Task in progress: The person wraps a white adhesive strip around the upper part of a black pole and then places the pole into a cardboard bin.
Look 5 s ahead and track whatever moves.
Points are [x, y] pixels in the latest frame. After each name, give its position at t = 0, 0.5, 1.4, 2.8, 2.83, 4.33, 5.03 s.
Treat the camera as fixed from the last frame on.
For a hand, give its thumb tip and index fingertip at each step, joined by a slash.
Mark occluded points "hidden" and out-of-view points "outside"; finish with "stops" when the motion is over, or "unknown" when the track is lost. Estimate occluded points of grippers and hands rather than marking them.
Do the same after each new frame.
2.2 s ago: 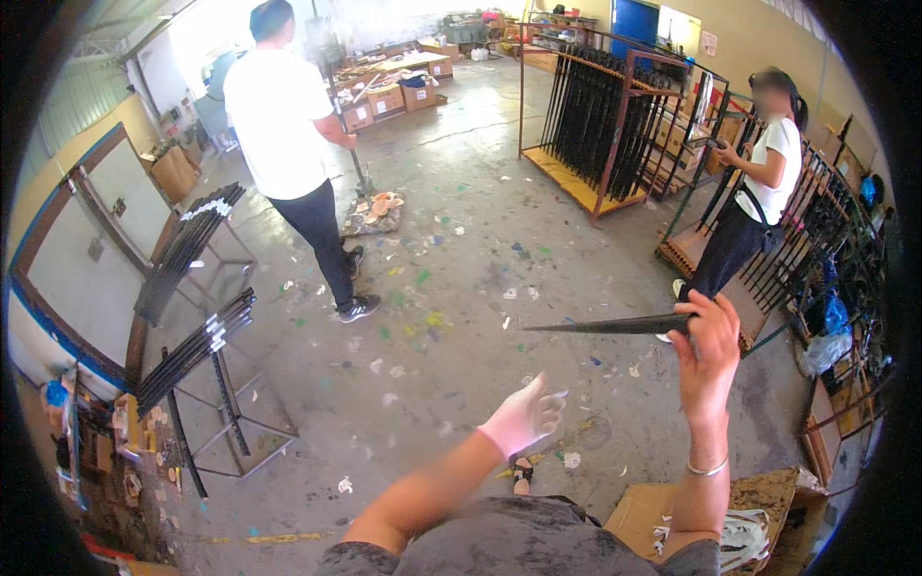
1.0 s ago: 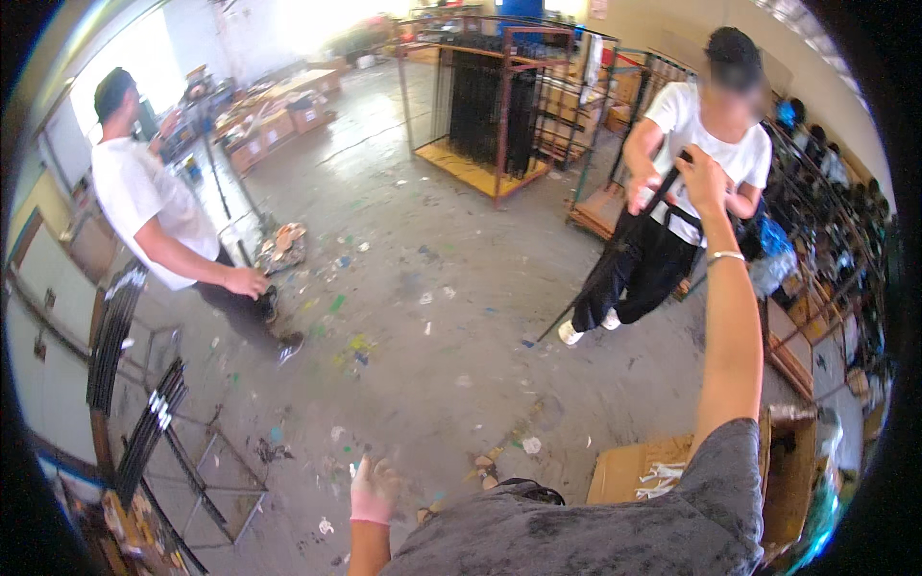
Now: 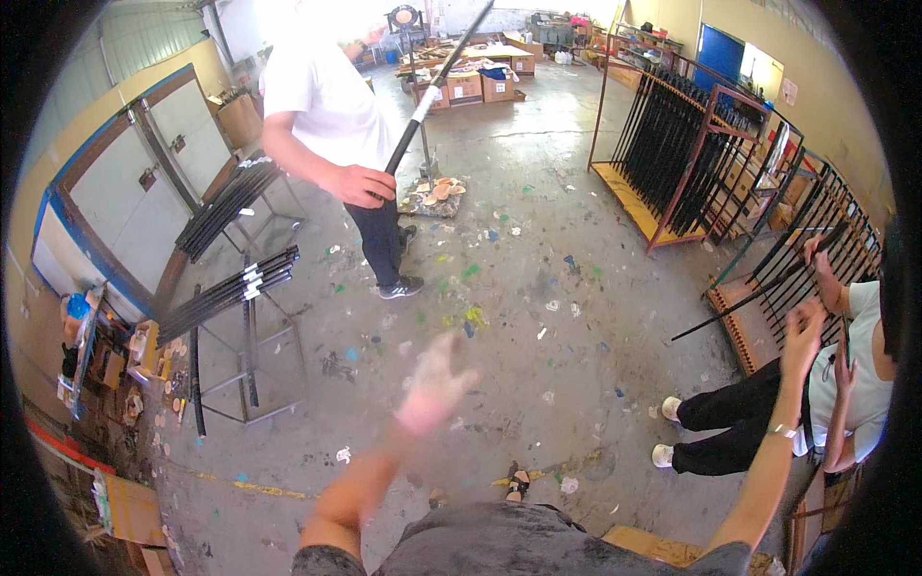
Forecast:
black tapered pole: [439, 79] [505, 86] [630, 216] [586, 245] [587, 242] [616, 256] [591, 231]
white adhesive strip: [425, 104] [464, 129] [593, 298] [681, 368] [685, 370] [705, 405] [674, 438]
left hand: [470, 368]/[453, 337] [457, 178]/[454, 174] [556, 350]/[569, 345] [531, 404]/[533, 392] [536, 401]/[538, 389] [573, 364]/[570, 360] [539, 339]/[527, 335]
right hand: [796, 316]/[808, 305] [638, 499]/[649, 486] [585, 353]/[587, 344] [819, 430]/[818, 434] [817, 437]/[815, 440] [818, 510]/[815, 513] [742, 538]/[741, 541]

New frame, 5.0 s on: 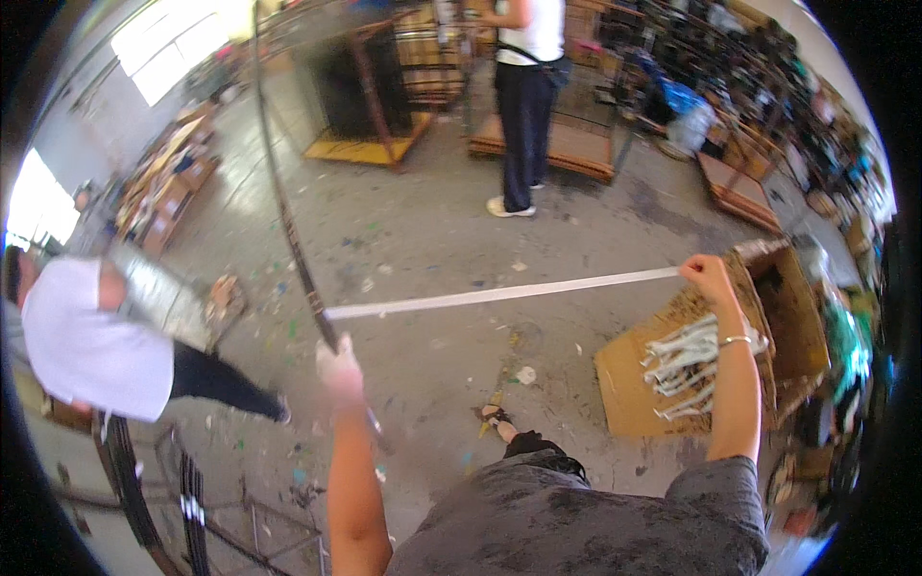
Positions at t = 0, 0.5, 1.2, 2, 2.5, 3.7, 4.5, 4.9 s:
black tapered pole: [288, 230] [292, 256] [408, 342] [462, 200] [514, 165] [460, 99] hidden hidden
white adhesive strip: [504, 292] [689, 345] hidden hidden hidden hidden hidden hidden
left hand: [342, 339]/[336, 344] [338, 335]/[343, 348] [379, 302]/[390, 318] [382, 368]/[408, 365] [349, 441]/[359, 434] [372, 455]/[384, 444] stops
right hand: [684, 270]/[687, 272] [752, 312]/[759, 311] [509, 408]/[485, 402] [486, 121]/[492, 104] [514, 66]/[518, 55] [573, 413]/[575, 413] [551, 405]/[553, 405] [544, 398]/[546, 398]

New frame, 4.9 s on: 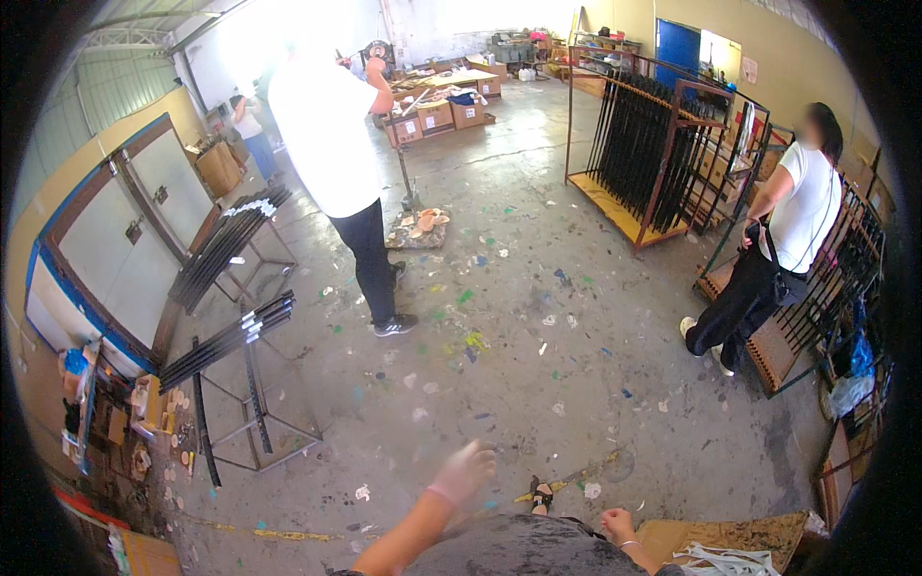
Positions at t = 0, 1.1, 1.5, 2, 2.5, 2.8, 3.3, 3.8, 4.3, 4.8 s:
left hand: [473, 444]/[491, 450] [485, 449]/[505, 454] [485, 449]/[504, 455] [495, 452]/[510, 456] [494, 450]/[508, 455] [496, 449]/[511, 455] [499, 451]/[511, 456] [500, 453]/[512, 458] [502, 453]/[514, 459] [491, 437]/[502, 439]

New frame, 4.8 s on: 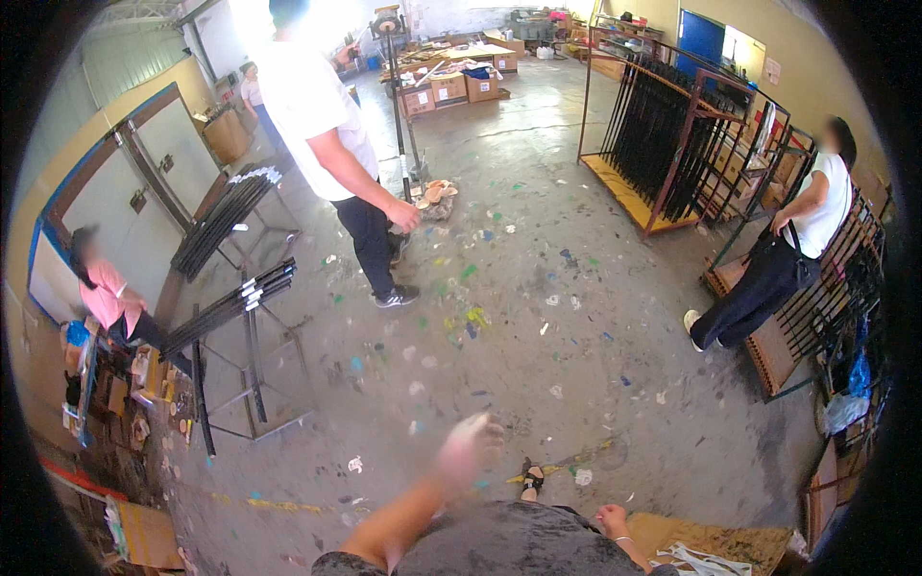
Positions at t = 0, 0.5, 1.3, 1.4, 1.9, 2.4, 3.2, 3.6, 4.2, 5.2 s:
black tapered pole: [399, 137] [399, 137] [483, 86] [498, 79] [699, 169] [688, 207] [580, 211] [602, 237] [603, 219] [615, 212]
white adhesive strip: hidden [354, 102] [436, 136] [452, 126] [664, 231] [656, 292] [578, 316] [692, 351] [714, 350] [734, 362]
left hand: [484, 418]/[496, 421] [462, 266]/[437, 222] [424, 180]/[407, 171] [439, 176]/[424, 172] [608, 298]/[602, 296] [596, 343]/[593, 324] [567, 393]/[564, 379] [558, 390]/[559, 378] [586, 351]/[593, 336] [598, 321]/[607, 316]
right hand: [599, 509]/[597, 511] [602, 506]/[601, 509] [609, 519]/[606, 523] [614, 518]/[611, 522] [635, 331]/[642, 309] [634, 331]/[638, 325] [590, 356]/[596, 338] [832, 377]/[832, 378] [852, 422]/[850, 424] unknown

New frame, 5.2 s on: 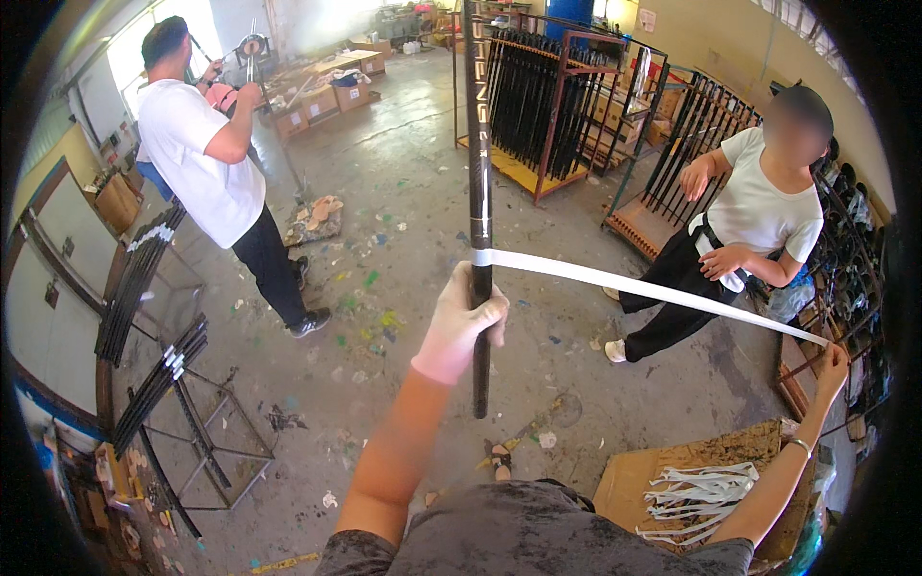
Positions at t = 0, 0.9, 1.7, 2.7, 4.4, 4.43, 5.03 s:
black tapered pole: [480, 180] [455, 216] [545, 314] [639, 187] hidden hidden hidden
white adhesive strip: [651, 289] [627, 328] [725, 472] hidden hidden hidden hidden
left hand: [493, 289]/[501, 282] [470, 284]/[460, 284] [540, 280]/[545, 290] [652, 212]/[662, 229] [436, 435]/[439, 432] [438, 434]/[441, 431] [428, 430]/[435, 429]
right hand: [831, 342]/[831, 344] [775, 401]/[778, 404] [790, 447]/[807, 417] [668, 412]/[677, 397] [578, 500]/[578, 504] [578, 496]/[578, 501] [583, 493]/[584, 498]

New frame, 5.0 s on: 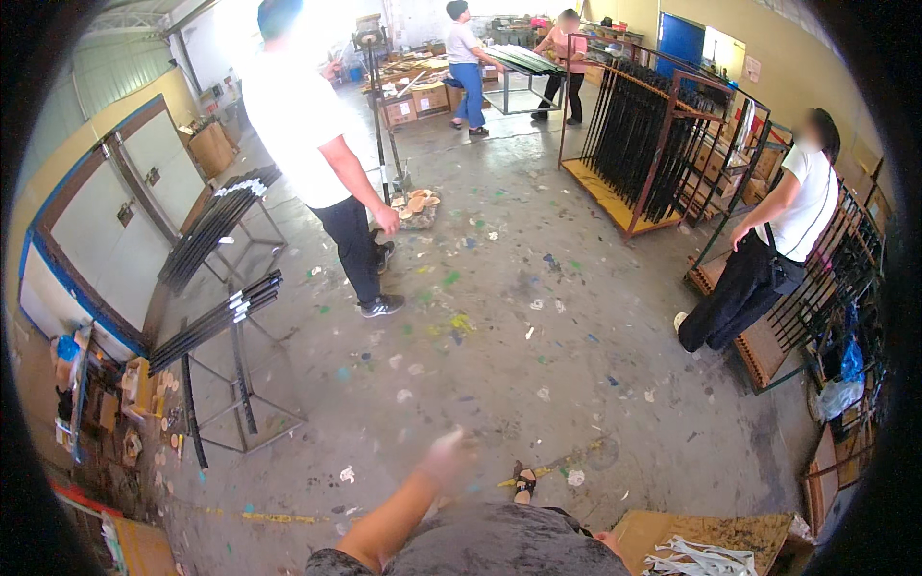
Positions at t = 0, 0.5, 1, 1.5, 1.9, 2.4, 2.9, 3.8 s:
black tapered pole: [380, 144] [380, 144] [380, 144] [450, 109] [569, 114] [604, 185] [556, 202] [612, 265]
white adhesive strip: hidden hidden [345, 109] [403, 161] [529, 165] [590, 268] [542, 297] [686, 363]
left hand: [470, 436]/[476, 437] [477, 414]/[479, 414] [473, 346]/[456, 313] [402, 192]/[372, 169] [509, 221]/[498, 213] [550, 321]/[551, 313] [537, 337]/[532, 321] [561, 399]/[558, 389]
right hand: [590, 538]/[589, 543] [592, 517]/[591, 519] [590, 525]/[591, 527] [597, 523]/[595, 527] [621, 468]/[625, 468] [569, 318]/[573, 305] [572, 348]/[580, 347] [823, 378]/[821, 394]

